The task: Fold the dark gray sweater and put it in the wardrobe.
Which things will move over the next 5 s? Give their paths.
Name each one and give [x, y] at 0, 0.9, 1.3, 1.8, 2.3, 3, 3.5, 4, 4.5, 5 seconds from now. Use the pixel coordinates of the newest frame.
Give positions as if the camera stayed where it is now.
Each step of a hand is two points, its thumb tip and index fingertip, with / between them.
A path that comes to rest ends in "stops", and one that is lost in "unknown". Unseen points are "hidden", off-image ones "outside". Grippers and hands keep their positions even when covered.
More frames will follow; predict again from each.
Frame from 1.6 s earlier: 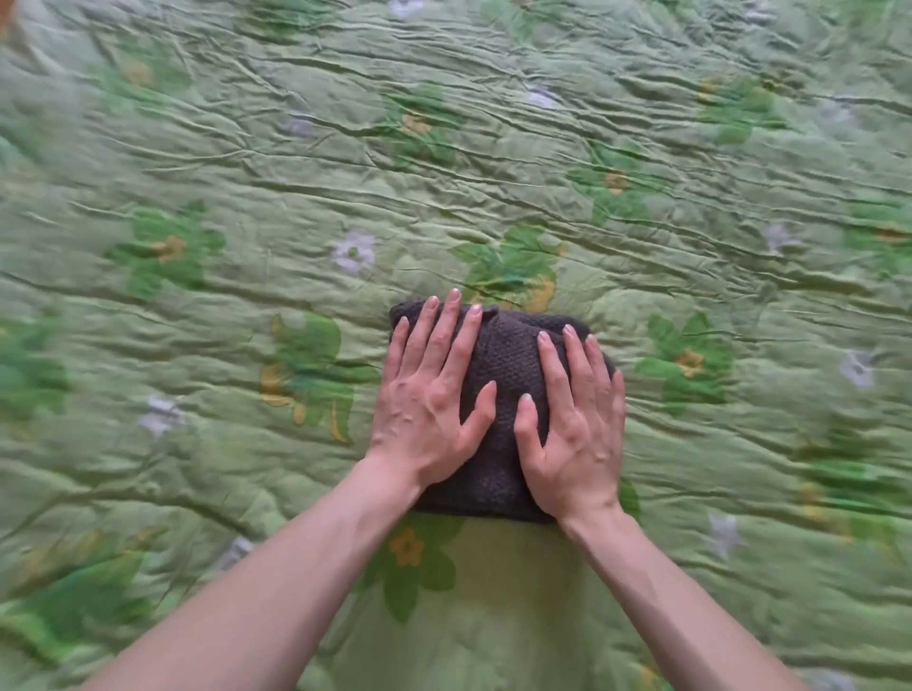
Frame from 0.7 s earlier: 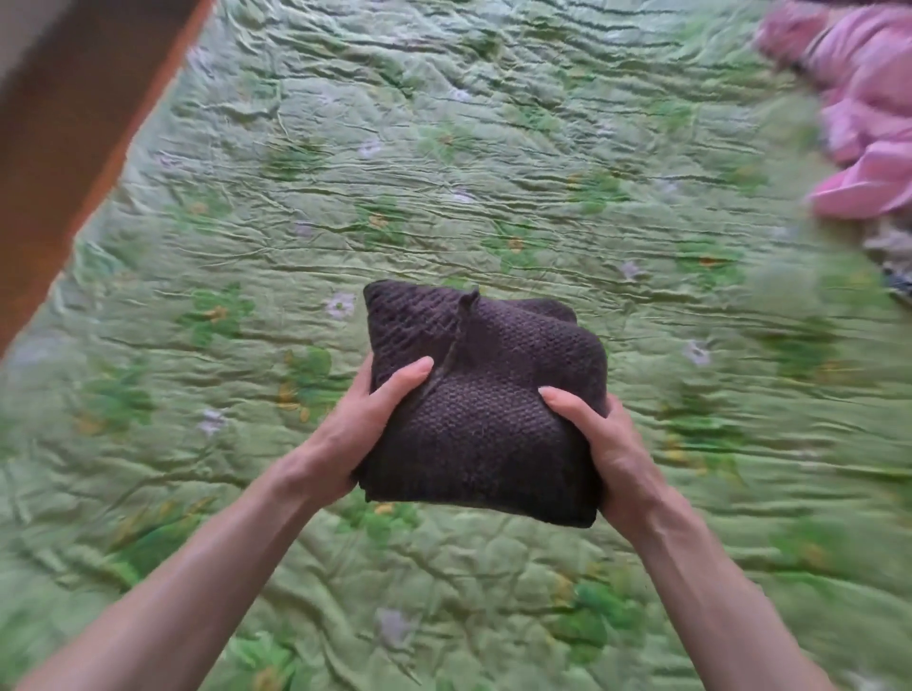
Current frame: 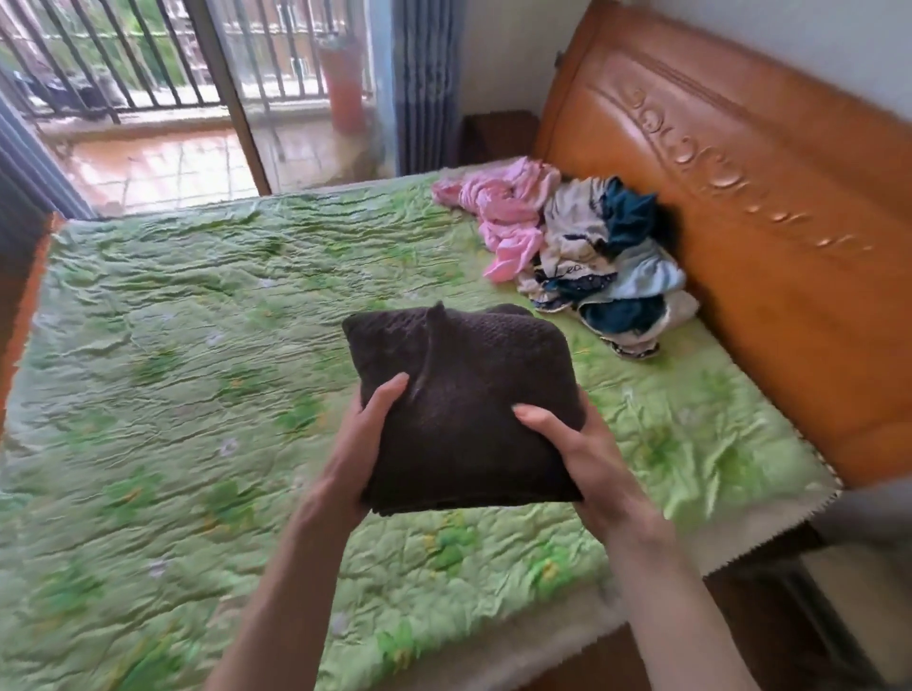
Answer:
dark gray sweater: [465, 409] outside outside outside hidden hidden hidden hidden hidden hidden
left hand: [414, 380]/[418, 378] outside outside outside unknown
right hand: [515, 414]/[529, 383] outside outside unknown

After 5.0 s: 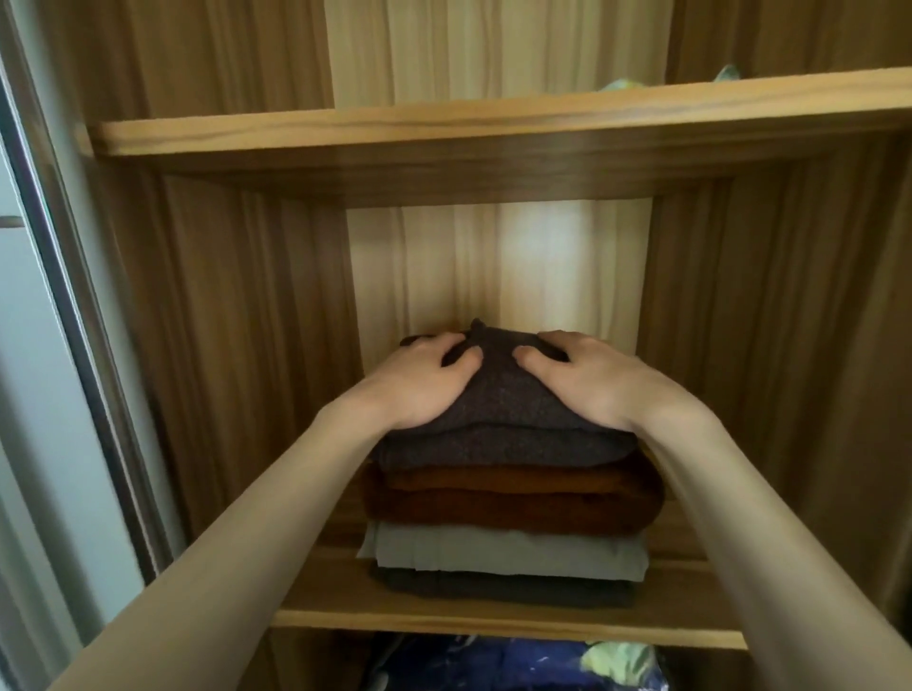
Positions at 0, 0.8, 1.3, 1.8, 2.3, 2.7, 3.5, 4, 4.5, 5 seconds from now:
dark gray sweater: [502, 403] [466, 410] [466, 410] [466, 410] [466, 410] [466, 410] hidden hidden hidden hidden
white sliding wardrobe door: [40, 420] [40, 420] [61, 367] [85, 376] [145, 390] [216, 394] [436, 411] [516, 429] [608, 432] [605, 436]
left hand: [486, 341]/[470, 329] [371, 410]/[357, 368] [108, 505]/[64, 413] [157, 524]/[158, 422] [232, 542]/[190, 435] [263, 527]/[220, 435] [417, 535]/[368, 457] [494, 545]/[447, 465] [554, 536]/[515, 462] [564, 536]/[525, 462]
right hand: [510, 337]/[523, 335] [468, 388]/[483, 322] [124, 500]/[162, 388] [193, 490]/[212, 396] [301, 505]/[332, 401] [264, 515]/[276, 419] [554, 511]/[579, 419] [652, 519]/[708, 425] [742, 515]/[810, 425] [749, 511]/[811, 428]

